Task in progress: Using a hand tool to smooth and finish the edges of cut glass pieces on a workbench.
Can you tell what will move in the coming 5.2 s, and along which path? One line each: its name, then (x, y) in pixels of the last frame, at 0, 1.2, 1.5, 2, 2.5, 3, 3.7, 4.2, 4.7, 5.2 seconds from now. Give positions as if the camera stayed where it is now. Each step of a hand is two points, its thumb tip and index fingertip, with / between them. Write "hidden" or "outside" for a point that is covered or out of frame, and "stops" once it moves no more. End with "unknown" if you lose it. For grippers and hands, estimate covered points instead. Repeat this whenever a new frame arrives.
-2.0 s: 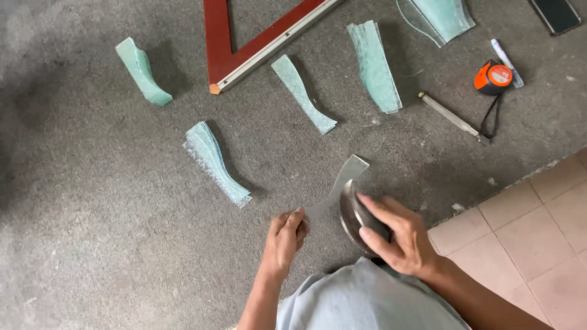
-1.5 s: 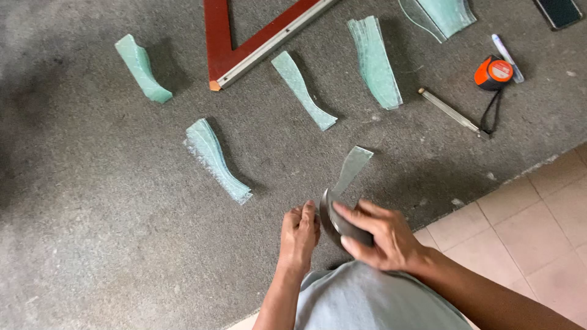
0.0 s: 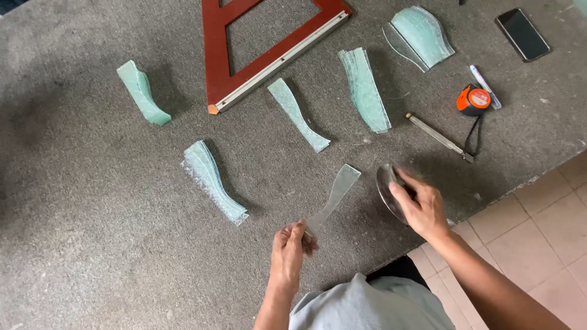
half-round grey abrasive disc: (392, 192) (360, 194) (370, 197) (374, 191) (349, 200) (441, 196) (442, 165) (430, 154) (446, 123) (425, 122)
curved patterned glass strip: (329, 205) (335, 208) (337, 207) (337, 204) (337, 208) (326, 185) (406, 160) (416, 181) (436, 171) (409, 179)
left hand: (300, 222)/(309, 238) (320, 227)/(318, 228) (317, 223)/(315, 226) (309, 224)/(308, 228) (316, 220)/(316, 219) (303, 184)/(305, 185) (417, 156)/(417, 160) (428, 180)/(424, 167) (437, 177)/(438, 182) (412, 180)/(416, 185)
right hand: (391, 188)/(396, 170) (350, 205)/(347, 182) (359, 200)/(365, 179) (368, 200)/(375, 177) (347, 207)/(345, 184) (449, 191)/(442, 173) (448, 177)/(432, 143) (435, 161)/(425, 134) (446, 129)/(438, 106) (426, 126)/(422, 107)

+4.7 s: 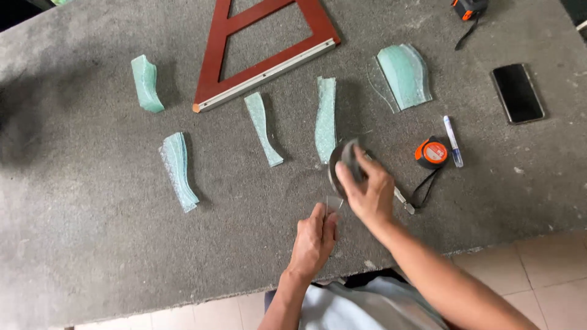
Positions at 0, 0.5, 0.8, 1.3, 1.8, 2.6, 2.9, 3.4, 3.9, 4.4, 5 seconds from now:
half-round grey abrasive disc: (345, 168) (301, 159) (255, 194) (143, 161) (151, 163) (117, 216) (161, 186) (205, 183) (149, 187) (246, 207) (156, 195)
curved patterned glass strip: (332, 211) (315, 211) (286, 199) (271, 203) (259, 193) (251, 197) (211, 212) (235, 204) (261, 196) (270, 167) (249, 174)
left hand: (330, 216)/(330, 222) (310, 213)/(315, 218) (268, 195)/(275, 203) (247, 196)/(245, 199) (225, 188)/(229, 192) (199, 171)/(207, 178) (227, 168)/(225, 179) (268, 163)/(261, 160) (225, 167)/(228, 171) (246, 172)/(249, 171) (252, 190)/(258, 172)
right hand: (337, 174)/(348, 149) (326, 167)/(340, 147) (334, 199)/(349, 177) (258, 183)/(278, 162) (262, 175)/(284, 162) (232, 255)/(244, 218) (236, 213)/(254, 192) (298, 217)/(315, 194) (258, 217)/(275, 187) (302, 234)/(322, 209) (257, 201)/(261, 192)

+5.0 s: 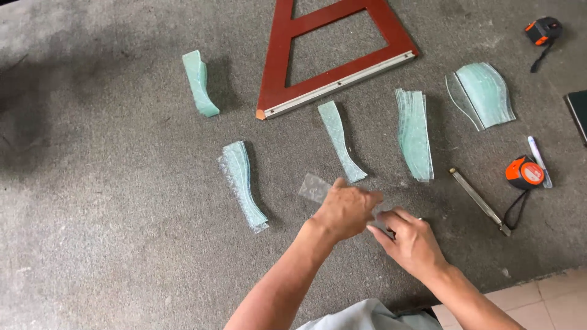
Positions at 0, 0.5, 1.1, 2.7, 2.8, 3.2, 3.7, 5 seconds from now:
half-round grey abrasive disc: (389, 229) (389, 229) (404, 244) outside outside outside outside outside
curved patterned glass strip: (328, 194) (337, 137) (345, 142) stops
curved patterned glass strip: (244, 186) (237, 187) (233, 192) hidden (412, 233) (414, 239) (393, 229) (391, 229)
left hand: (371, 217)/(376, 197) (238, 196)/(221, 202) (242, 217)/(241, 217) unknown
right hand: (374, 230)/(377, 219) (342, 162)/(350, 159) (402, 266)/(422, 235) (456, 216)/(469, 196) (484, 187)/(487, 179) (452, 186)/(462, 168) (477, 184)/(477, 155) (444, 193)/(450, 159)

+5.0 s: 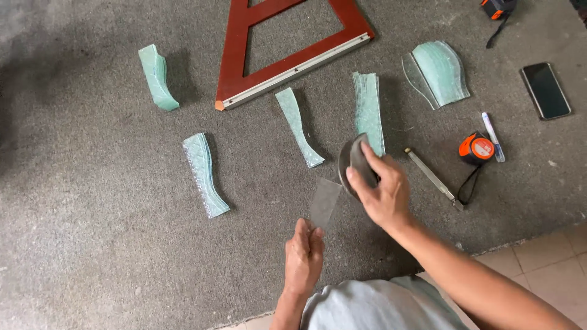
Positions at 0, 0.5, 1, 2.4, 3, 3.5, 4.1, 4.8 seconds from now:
half-round grey abrasive disc: (357, 165) (390, 178) (383, 223) (388, 223) (334, 258) (321, 261) (346, 240) (371, 202)
curved patterned glass strip: (321, 209) (321, 211) (301, 218) (327, 209) (344, 216) (348, 220) (353, 209) (342, 216)
left hand: (317, 232)/(315, 235) (311, 228)/(306, 218) (268, 242)/(255, 243) (296, 231)/(287, 218) (317, 246)/(319, 236) (310, 244)/(310, 240) (311, 237)/(310, 233) (309, 237)/(310, 235)
right hand: (349, 171)/(360, 138) (389, 186)/(398, 156) (381, 241)/(384, 211) (383, 245)/(386, 213) (340, 269)/(331, 233) (325, 267)/(321, 238) (346, 248)/(337, 219) (372, 210)/(377, 194)

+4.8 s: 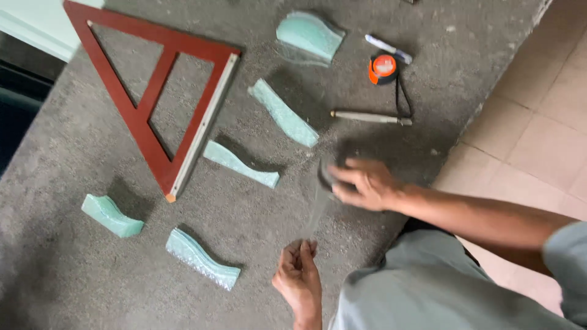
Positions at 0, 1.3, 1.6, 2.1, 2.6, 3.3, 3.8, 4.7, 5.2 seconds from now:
half-round grey abrasive disc: (334, 180) (332, 195) (341, 191) (344, 233) (362, 192) (344, 205) (370, 190) (320, 184) (356, 175)
curved patterned glass strip: (318, 209) (317, 208) (319, 209) (332, 198) (330, 206) (325, 216) (301, 229) (301, 225) (300, 222)
left hand: (305, 246)/(306, 244) (302, 240)/(302, 237) (305, 240)/(300, 230) (315, 242)/(314, 235) (314, 247)/(311, 240) (313, 246)/(313, 240) (291, 230)/(286, 232) (305, 230)/(310, 242) (296, 237)/(307, 228)
right hand: (339, 185)/(334, 170) (338, 210)/(320, 185) (343, 196)/(333, 171) (348, 244)/(327, 215) (359, 202)/(358, 180) (345, 217)/(339, 189) (372, 191)/(363, 166) (321, 190)/(321, 158) (355, 178)/(362, 141)

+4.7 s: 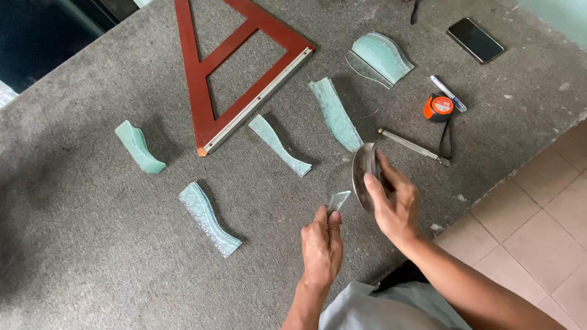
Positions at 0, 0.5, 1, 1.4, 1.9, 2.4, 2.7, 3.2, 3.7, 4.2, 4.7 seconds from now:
half-round grey abrasive disc: (367, 175) (401, 179) (359, 191) (360, 200) (394, 207) (392, 207) (392, 208) (345, 200) (364, 184) (383, 216) (357, 201)
curved patterned glass strip: (334, 207) (331, 206) (314, 261) (307, 269) (291, 220) (299, 226) (298, 237) (328, 221) (332, 227) (316, 236) (309, 245)
left hand: (336, 213)/(337, 225) (326, 216)/(333, 215) (345, 224)/(346, 230) (345, 225)/(344, 230) (265, 218)/(267, 213) (320, 232)/(314, 213) (321, 229)/(317, 223) (332, 224)/(332, 224) (334, 233)/(331, 235) (337, 223)/(318, 221) (330, 228)/(314, 225)
right hand: (368, 179)/(374, 153) (403, 179)/(416, 152) (352, 202)/(364, 170) (355, 210)/(365, 181) (385, 221)/(401, 194) (384, 223)/(396, 197) (384, 224)/(395, 194) (342, 211)/(350, 184) (360, 180)/(371, 162) (385, 228)/(383, 191) (354, 206)/(358, 177)

